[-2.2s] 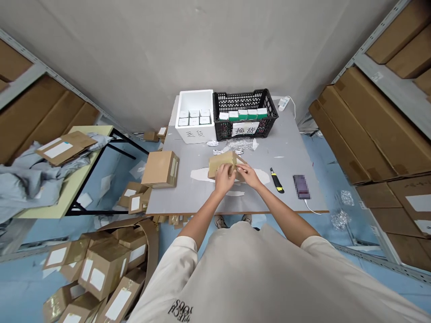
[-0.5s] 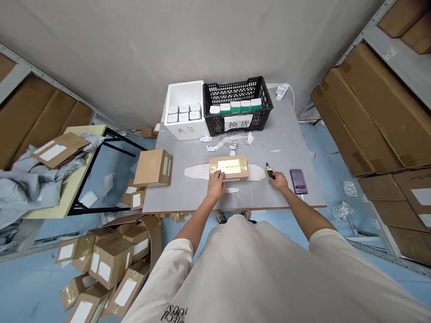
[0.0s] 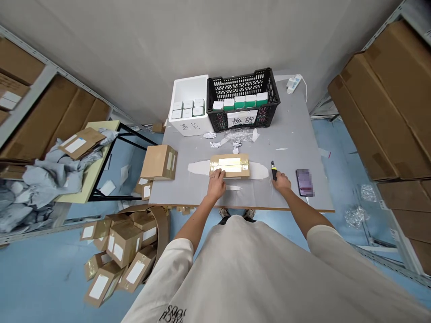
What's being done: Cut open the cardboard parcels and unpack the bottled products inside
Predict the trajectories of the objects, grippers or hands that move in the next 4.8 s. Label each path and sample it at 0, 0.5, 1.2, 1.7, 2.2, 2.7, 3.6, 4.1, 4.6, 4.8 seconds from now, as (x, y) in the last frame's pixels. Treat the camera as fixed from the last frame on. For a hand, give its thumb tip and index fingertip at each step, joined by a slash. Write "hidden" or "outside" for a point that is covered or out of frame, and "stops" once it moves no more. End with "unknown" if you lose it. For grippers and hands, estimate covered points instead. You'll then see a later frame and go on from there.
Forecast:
black and yellow utility knife: (274, 171) (270, 160) (216, 166) (216, 165) (215, 164) (219, 164) (258, 161) (266, 168) (263, 165) (261, 161)
left hand: (224, 183)/(226, 170) (222, 183)/(226, 173) (214, 184)/(216, 171) (214, 185)/(216, 171) (214, 185)/(216, 171) (214, 184)/(215, 171) (216, 184)/(217, 170) (239, 178)/(238, 166) stops
right hand: (274, 181)/(277, 176) (271, 161)/(269, 162) (221, 168)/(221, 165) (221, 167)/(221, 165) (221, 166)/(222, 164) (224, 165)/(226, 164) (263, 163)/(263, 162) (270, 171)/(269, 171) (265, 169)/(264, 167) (264, 165)/(262, 163)

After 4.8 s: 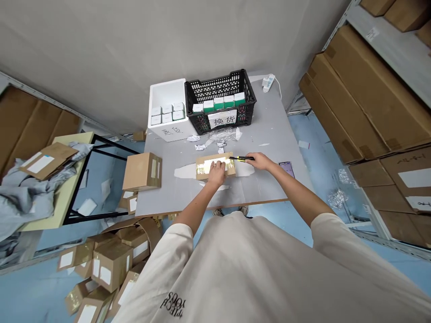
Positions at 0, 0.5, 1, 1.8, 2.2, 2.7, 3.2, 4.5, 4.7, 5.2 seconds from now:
black and yellow utility knife: (244, 158) (238, 159) (246, 164) (250, 173) (251, 167) (244, 164) (243, 165) (219, 155) (221, 156) (228, 162)
left hand: (226, 176)/(225, 164) (225, 177)/(225, 165) (225, 176)/(224, 165) (225, 176)/(225, 165) (224, 170)/(223, 158) (219, 164)/(221, 155) (218, 165)/(220, 154) (212, 177)/(211, 167) (207, 175)/(207, 168) (210, 167)/(208, 162)
right hand: (247, 161)/(245, 160) (244, 158)/(242, 159) (247, 166)/(248, 169) (247, 174)/(249, 176) (249, 167)/(250, 169) (246, 168)/(243, 163) (244, 168)/(241, 162) (221, 159)/(220, 155) (223, 160)/(223, 156) (227, 166)/(228, 162)

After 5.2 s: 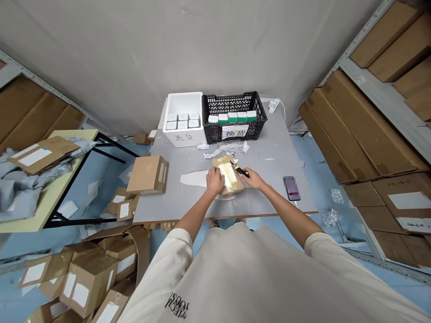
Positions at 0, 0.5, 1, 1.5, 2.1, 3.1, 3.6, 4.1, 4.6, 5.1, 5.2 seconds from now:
black and yellow utility knife: (241, 171) (250, 167) (245, 180) (250, 175) (255, 186) (249, 181) (250, 181) (252, 178) (257, 171) (241, 177) (239, 178)
left hand: (223, 175)/(221, 170) (235, 187)/(235, 168) (231, 189)/(235, 177) (231, 188)/(234, 178) (231, 189)/(234, 178) (231, 177)/(234, 166) (231, 178)/(233, 168) (230, 176)/(233, 169) (231, 177)/(232, 169) (213, 190)/(207, 175) (210, 189)/(205, 175)
right hand: (241, 175)/(241, 172) (250, 171)/(250, 169) (244, 178)/(244, 181) (252, 178)/(251, 178) (251, 185)/(254, 188) (251, 185)/(248, 179) (252, 184)/(248, 177) (254, 181)/(250, 175) (259, 176)/(257, 169) (242, 183)/(240, 177) (239, 183)/(238, 177)

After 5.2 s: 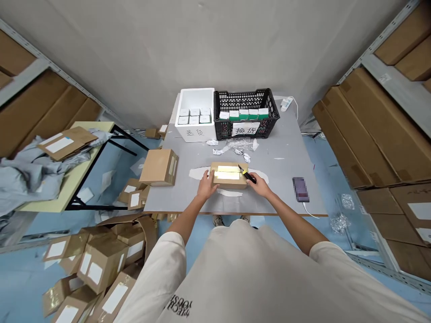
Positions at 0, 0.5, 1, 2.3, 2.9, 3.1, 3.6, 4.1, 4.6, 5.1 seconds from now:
small taped cardboard parcel: (229, 175) (237, 180) (236, 171) (235, 166) (235, 165) (234, 165) (235, 165) stops
black and yellow utility knife: (248, 175) (258, 170) (255, 175) (241, 163) (233, 162) (232, 162) (240, 160) (256, 160) (278, 160) (272, 164)
left hand: (218, 185)/(214, 170) (225, 176)/(219, 166) (225, 186)/(217, 170) (226, 181)/(227, 169) (224, 180)/(226, 169) (224, 181)/(226, 169) (224, 178)/(225, 167) (224, 177)/(224, 166) (231, 176)/(231, 166) (240, 174)/(243, 164)
right hand: (248, 180)/(247, 175) (257, 175)/(258, 171) (254, 181)/(255, 179) (242, 165)/(241, 165) (233, 163)/(233, 164) (232, 163)/(232, 163) (240, 163)/(241, 164) (257, 162)/(256, 164) (281, 161)/(281, 164) (274, 167)/(272, 167)

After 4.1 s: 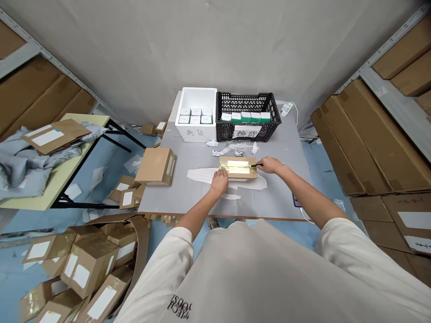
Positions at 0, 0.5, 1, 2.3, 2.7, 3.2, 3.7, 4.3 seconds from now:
black and yellow utility knife: (257, 164) (279, 165) (273, 169) (261, 166) (266, 169) (276, 177) (267, 174) (267, 171)
left hand: (225, 179)/(225, 169) (231, 179)/(232, 169) (241, 178)/(243, 168) (240, 179)/(244, 169) (240, 179)/(245, 169) (244, 172)/(245, 162) (242, 168)/(245, 160) (243, 167)/(245, 158)
right hand: (258, 167)/(257, 168) (282, 166)/(281, 169) (275, 172)/(273, 172) (267, 165)/(264, 167) (269, 171)/(265, 171) (276, 177)/(274, 177) (269, 177)/(265, 172) (268, 175)/(266, 168)

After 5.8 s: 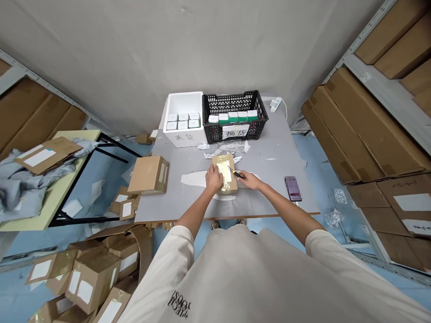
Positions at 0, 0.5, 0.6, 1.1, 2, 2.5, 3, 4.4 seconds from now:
small taped cardboard parcel: (225, 174) (225, 175) (224, 175) (219, 179) stops
black and yellow utility knife: (238, 174) (247, 171) (247, 172) (245, 177) (250, 181) (250, 190) (252, 182) (260, 173)
left hand: (222, 173)/(219, 166) (231, 188)/(234, 170) (226, 190)/(234, 173) (229, 189)/(233, 176) (228, 191)/(231, 181) (228, 190)/(231, 180) (225, 176)/(227, 169) (225, 179)/(227, 169)
right hand: (238, 179)/(238, 176) (244, 170)/(245, 169) (243, 171)/(244, 170) (243, 178)/(244, 179) (249, 182)/(251, 185) (245, 187)/(247, 190) (252, 180)/(250, 183) (261, 177)/(261, 172)

